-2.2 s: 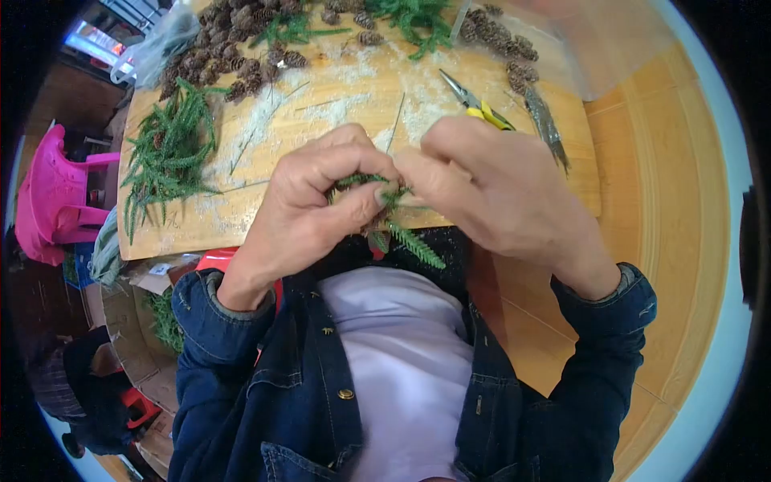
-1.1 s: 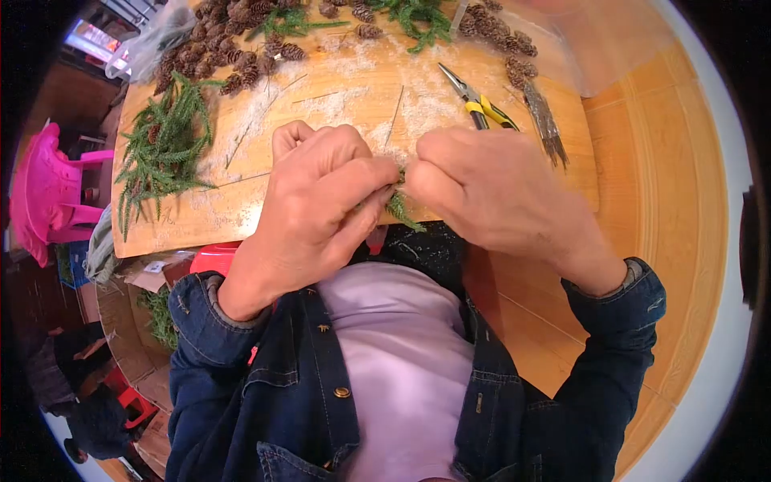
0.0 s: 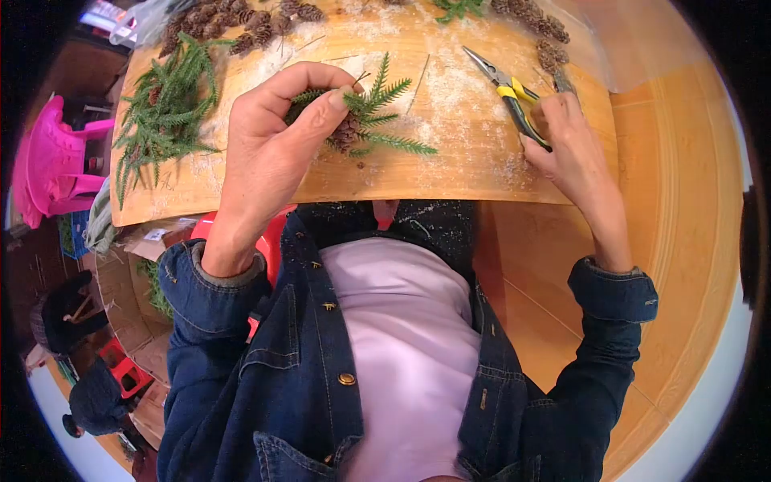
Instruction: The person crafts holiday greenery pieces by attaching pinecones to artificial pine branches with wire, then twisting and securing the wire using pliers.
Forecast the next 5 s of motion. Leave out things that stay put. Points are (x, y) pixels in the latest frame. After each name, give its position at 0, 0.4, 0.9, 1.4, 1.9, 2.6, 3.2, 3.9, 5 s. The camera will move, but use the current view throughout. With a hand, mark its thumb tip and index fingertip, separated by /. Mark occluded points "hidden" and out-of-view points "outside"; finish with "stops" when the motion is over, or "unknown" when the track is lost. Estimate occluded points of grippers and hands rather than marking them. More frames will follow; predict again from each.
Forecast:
small green pine wreath with pinecone: (352, 123) (359, 131) (360, 127) (357, 140) (355, 146) (357, 157) (369, 162) (382, 156) (292, 111)
yellow and black needle-nose pliers: (511, 89) (517, 82) (487, 137) (460, 145) (460, 143) (464, 160) (482, 169) (477, 179) (497, 155)
left hand: (344, 93)/(355, 90) (356, 103)/(363, 100) (359, 92)/(369, 93) (351, 103)/(365, 102) (354, 102)/(366, 107) (345, 115)/(368, 112) (353, 132)/(365, 110) (370, 133)/(369, 110) (283, 117)/(271, 105)
right hand: (533, 136)/(543, 116) (541, 124)/(541, 102) (497, 181)/(489, 151) (476, 200)/(472, 171) (481, 181)/(480, 165) (485, 201)/(474, 173) (494, 243)/(490, 201) (497, 251)/(483, 208) (492, 222)/(489, 178)

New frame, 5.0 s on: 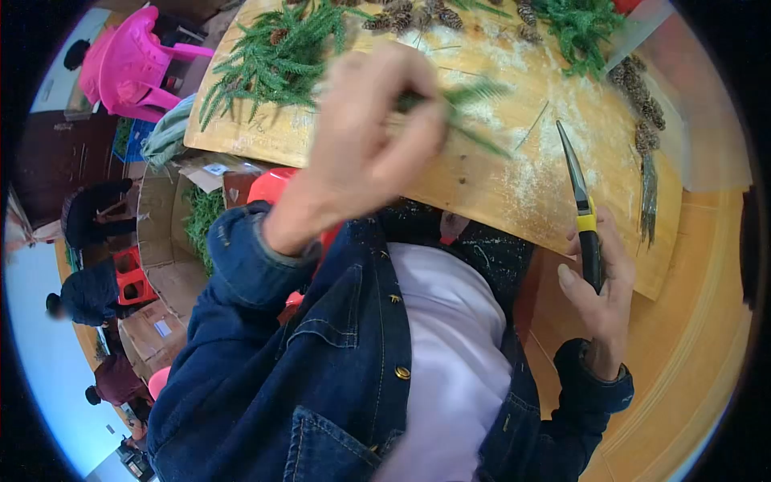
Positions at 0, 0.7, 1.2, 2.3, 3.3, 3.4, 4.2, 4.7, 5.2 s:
small green pine wreath with pinecone: (443, 111) (278, 43) (290, 30) hidden hidden hidden hidden hidden hidden
yellow and black needle-nose pliers: (585, 218) (622, 207) (628, 172) (612, 169) stops
small green pine wreath: hidden hidden hidden (600, 79) (561, 129) (552, 133) (447, 109) (426, 119) (428, 118)
left hand: (431, 112)/(427, 96) (243, 39)/(243, 34) (259, 26)/(254, 35) (506, 27)/(525, 32) (496, 58)/(475, 8) (492, 70)/(484, 25) (432, 95)/(437, 92) (412, 98)/(414, 98) (407, 92)/(414, 93)
right hand: (563, 276)/(571, 235) (608, 242)/(622, 237) (634, 172)/(650, 155) (652, 101)/(642, 102) (589, 141)/(583, 122) (581, 148)/(574, 129) (496, 89)/(486, 85) outside (472, 11)/outside

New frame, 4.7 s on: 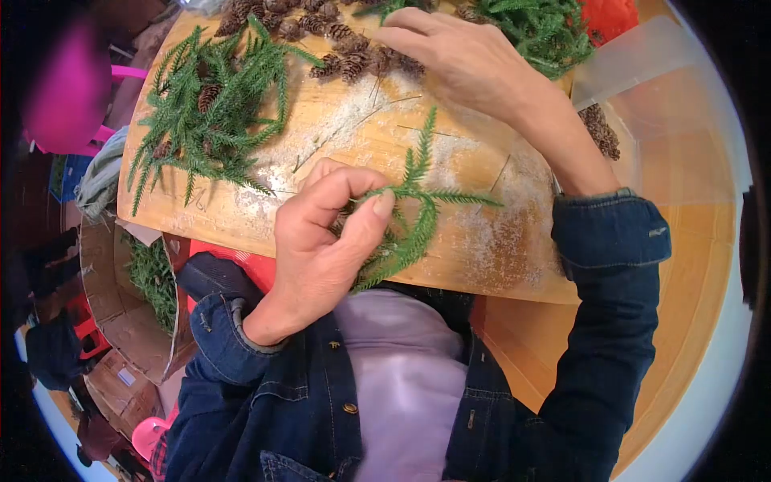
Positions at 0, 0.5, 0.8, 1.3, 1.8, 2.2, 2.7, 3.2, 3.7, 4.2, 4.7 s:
small green pine wreath: (398, 227) (400, 224) (406, 219) (455, 238) (469, 248) (469, 259) (462, 250) (451, 263) (463, 265) (463, 277) (446, 260)
brown pinecone with wire: hidden hidden (499, 92) (493, 263) (490, 255) (488, 248) (478, 241) (463, 262) (476, 271) (466, 285) hidden
left hand: (382, 203)/(382, 197) (375, 192)/(381, 188) (381, 187)/(388, 177) (426, 198)/(429, 193) (452, 220)/(449, 206) (458, 234)/(456, 220) (454, 230)/(458, 220) (454, 238)/(453, 226) (467, 250)/(470, 243) (472, 260)/(472, 248) (447, 263)/(456, 247)
right hand: (419, 42)/(390, 21) (445, 64)/(439, 49) (505, 117)/(496, 86) (496, 283)/(503, 256) unknown

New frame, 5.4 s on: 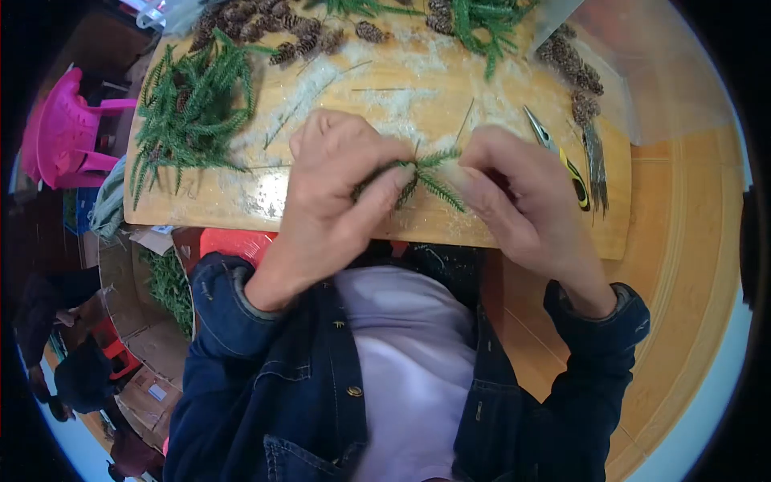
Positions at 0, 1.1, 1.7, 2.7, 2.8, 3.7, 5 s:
yellow and black needle-nose pliers: (560, 159) (560, 159) (560, 159) (573, 176) (567, 194) (502, 221) (501, 221)
small green pine wreath: (410, 178) (432, 182) (425, 179) (406, 199) (409, 201) (402, 210) (404, 226)
left hand: (401, 179)/(408, 155) (410, 203)/(433, 177) (418, 185)/(431, 167) (410, 154)/(417, 152) (416, 157)/(422, 154) (411, 162)/(418, 159) (416, 170)/(422, 175)
right hand: (451, 189)/(459, 175) (460, 204)/(479, 194) (538, 207)/(551, 204) (574, 207)/(578, 193) (569, 235)/(573, 215) (512, 281)/(515, 247) (522, 255)/(518, 235)

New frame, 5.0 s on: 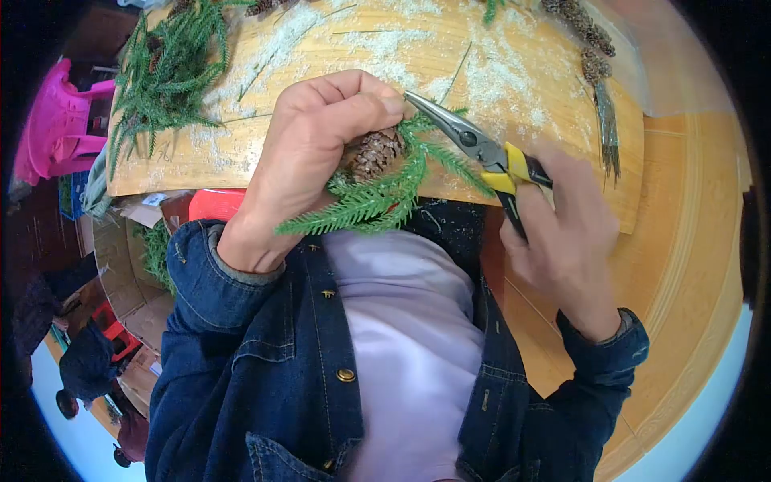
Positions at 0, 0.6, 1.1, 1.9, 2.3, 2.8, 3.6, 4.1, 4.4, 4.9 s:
yellow and black needle-nose pliers: (504, 171) (506, 175) (483, 179) (509, 195) (509, 197) (511, 196) (529, 166) (576, 117) (560, 106) (560, 106)
small green pine wreath: (383, 169) (374, 171) (374, 174) (388, 176) (392, 178) (397, 174) (221, 107) (156, 66) (166, 62) hidden
brown pinecone with wire: (375, 153) (366, 158) (367, 164) (383, 176) (389, 178) (396, 173) (215, 97) hidden hidden hidden
left hand: (396, 101)/(405, 108) (383, 105)/(397, 106) (380, 113)/(391, 107) (380, 141)/(395, 95) (386, 150)/(393, 100) (394, 148)/(406, 89) (185, 87)/(175, 56) (119, 80)/(107, 66) (101, 84)/(95, 71) (73, 114)/(58, 90)
right hand: (528, 213)/(525, 186) (518, 224)/(514, 192) (497, 227)/(495, 198) (528, 275)/(522, 228) (526, 260)/(522, 231) (519, 256)/(524, 225) (525, 236)/(534, 212) (568, 153)/(580, 150) (569, 133)/(588, 119) (498, 304)/(511, 288)

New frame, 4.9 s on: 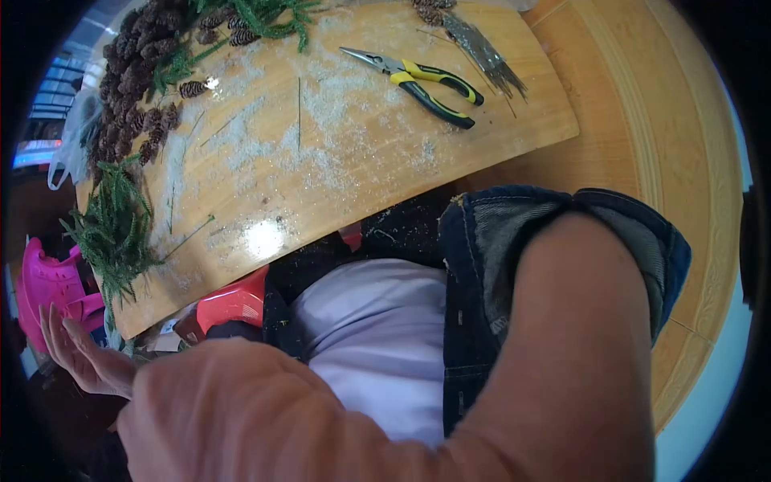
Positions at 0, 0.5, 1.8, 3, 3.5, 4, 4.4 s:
small green pine wreath: (266, 13) (266, 13) (266, 13) (286, 6) (205, 70) (218, 121) (222, 129)
left hand: (67, 304)/(48, 291) (108, 476)/(51, 385) unknown

